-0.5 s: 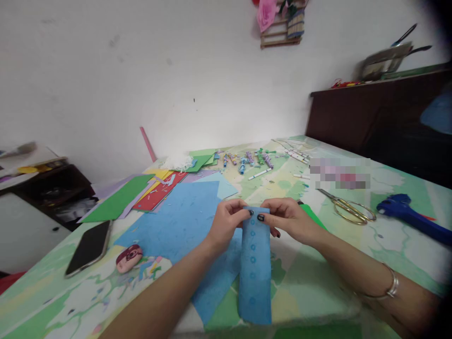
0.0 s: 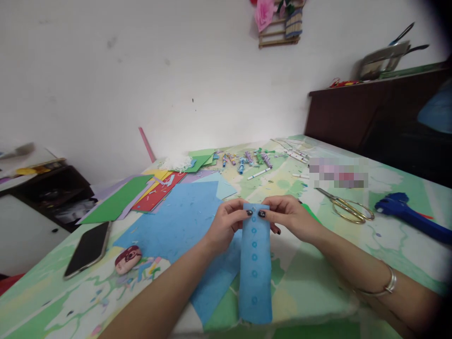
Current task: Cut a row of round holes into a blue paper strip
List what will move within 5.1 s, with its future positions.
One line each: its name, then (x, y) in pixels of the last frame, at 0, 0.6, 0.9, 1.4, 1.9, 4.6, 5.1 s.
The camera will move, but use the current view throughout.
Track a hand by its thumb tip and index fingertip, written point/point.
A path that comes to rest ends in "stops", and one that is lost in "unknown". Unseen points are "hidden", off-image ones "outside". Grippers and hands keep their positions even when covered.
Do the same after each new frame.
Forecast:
blue paper strip with drawn circles: (255, 261) (253, 266) (254, 267) (258, 256) (258, 248) (294, 239) (295, 237)
green utility knife: (311, 214) (311, 214) (311, 214) (311, 214) hidden (319, 229) (306, 224)
left hand: (254, 213)/(253, 213) (254, 215)/(254, 213) (255, 213)/(250, 216) (253, 211)/(249, 212) (246, 205)/(247, 203) (325, 299)/(321, 268) (302, 260)/(300, 236)
right hand: (260, 213)/(261, 220) (257, 219)/(260, 227) (257, 218)/(260, 225) (262, 211)/(262, 217) (267, 203)/(258, 202) (319, 214)/(298, 213) (298, 205)/(286, 205)

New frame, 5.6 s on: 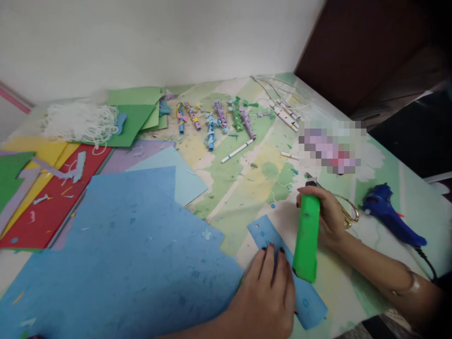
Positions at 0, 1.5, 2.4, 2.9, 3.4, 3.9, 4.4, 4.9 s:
blue paper strip with drawn circles: (286, 264) (289, 269) (290, 269) (291, 270) (292, 271) (292, 270) (292, 271) (293, 276)
green utility knife: (308, 234) (329, 226) (333, 232) (330, 239) (332, 241) (332, 242) (333, 244) (329, 241)
left hand: (293, 298)/(289, 269) (302, 312)/(289, 263) (301, 309)/(289, 260) (301, 312)/(286, 255) (302, 312)/(284, 257) (302, 312)/(284, 258) (302, 313)/(285, 259) (252, 230)/(262, 221)
right hand: (302, 205)/(295, 192) (273, 231)/(268, 230) (272, 233)/(264, 231) (272, 232)/(267, 234) (273, 233)/(267, 235) (273, 233)/(267, 237) stops

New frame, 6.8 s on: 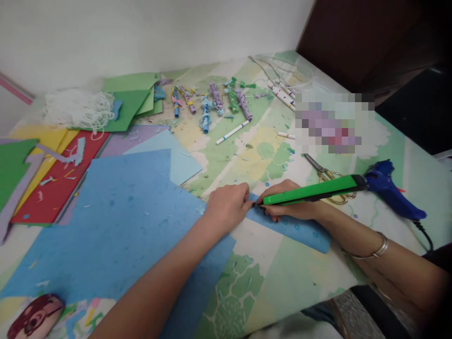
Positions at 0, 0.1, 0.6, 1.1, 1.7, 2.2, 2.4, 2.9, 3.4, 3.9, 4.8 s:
blue paper strip with drawn circles: (287, 224) (288, 225) (287, 224) (286, 229) (282, 228) (284, 231) (283, 230) (260, 214) (259, 215) (259, 215) (278, 203)
green utility knife: (312, 191) (313, 191) (314, 191) (322, 207) (328, 214) (328, 216) (328, 217) (321, 211) (327, 207) stops
left hand: (248, 202)/(245, 202) (248, 202)/(244, 203) (248, 202)/(244, 203) (248, 202)/(245, 202) (248, 202)/(244, 203) (248, 202)/(244, 203) (249, 202)/(244, 203) (246, 204)/(243, 210) (252, 203)/(244, 206) (253, 202)/(244, 206) (253, 207)/(245, 214)
right hand: (266, 209)/(260, 209) (266, 209)/(260, 210) (268, 211)/(261, 211) (267, 212)/(263, 216) (265, 211)/(262, 213) (265, 211)/(262, 215) (265, 211)/(262, 215) (267, 212)/(266, 217) (268, 211)/(267, 217) (269, 211)/(265, 216) (268, 215)/(265, 219)

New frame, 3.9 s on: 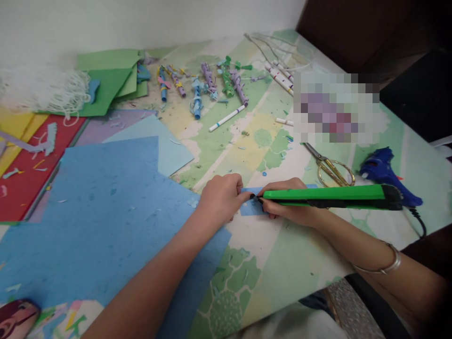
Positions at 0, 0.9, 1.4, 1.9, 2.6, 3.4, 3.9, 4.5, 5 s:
blue paper strip with drawn circles: (256, 206) (276, 193) (278, 192) (279, 192) (275, 186) (275, 186) (274, 187) (274, 187) (261, 185)
green utility knife: (331, 197) (327, 198) (331, 204) (331, 204) (333, 206) (337, 208) stops
left hand: (249, 193)/(240, 197) (249, 198)/(242, 206) (250, 198)/(241, 204) (251, 198)/(242, 205) (252, 199)/(244, 207) (252, 200)/(244, 207) (251, 200)/(243, 207) (252, 200)/(244, 207) (249, 207)/(244, 225)
right hand: (267, 202)/(263, 207) (265, 206)/(262, 211) (265, 205)/(266, 214) (264, 205)/(267, 215) (268, 207)/(262, 208) stops

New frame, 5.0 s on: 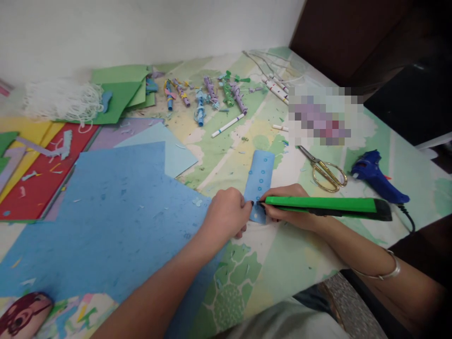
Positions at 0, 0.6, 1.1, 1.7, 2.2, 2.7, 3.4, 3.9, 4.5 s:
blue paper strip with drawn circles: (260, 185) (261, 183) (261, 184) (255, 183) (256, 184) (255, 184) (255, 183) (246, 189) (245, 186)
green utility knife: (326, 205) (327, 203) (328, 204) (327, 203) (330, 200) (330, 205) (332, 206) (333, 204) (339, 211)
left hand: (249, 205)/(244, 221) (253, 198)/(241, 211) (253, 197)/(242, 211) (255, 199)/(241, 221) (255, 200)/(242, 222) (255, 200)/(242, 221) (255, 199)/(242, 221) (256, 209)/(248, 229) (256, 221)/(261, 209)

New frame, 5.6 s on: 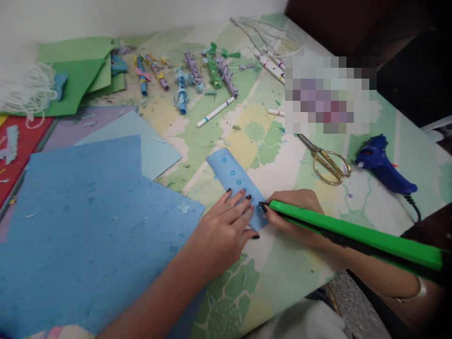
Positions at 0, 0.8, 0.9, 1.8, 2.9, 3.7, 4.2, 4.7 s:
blue paper strip with drawn circles: (238, 185) (238, 185) (238, 184) (241, 187) (230, 207) (230, 206) (236, 222) (236, 221)
green utility knife: (353, 237) (352, 240) (353, 241) (344, 239) (355, 210) (359, 214) (346, 193) (357, 206)
left hand: (257, 229)/(257, 210) (258, 230)/(256, 209) (257, 230)/(256, 209) (231, 179)/(221, 150) (253, 235)/(262, 217) (249, 230)/(257, 209) (250, 240)/(246, 206) (251, 238)/(258, 215)
right hand: (268, 208)/(273, 217) (270, 207)/(271, 216) (269, 207)/(271, 215) (269, 216)/(289, 224) (272, 207)/(274, 213) (273, 208)/(276, 215) (274, 208)/(283, 214) (273, 206)/(280, 213)

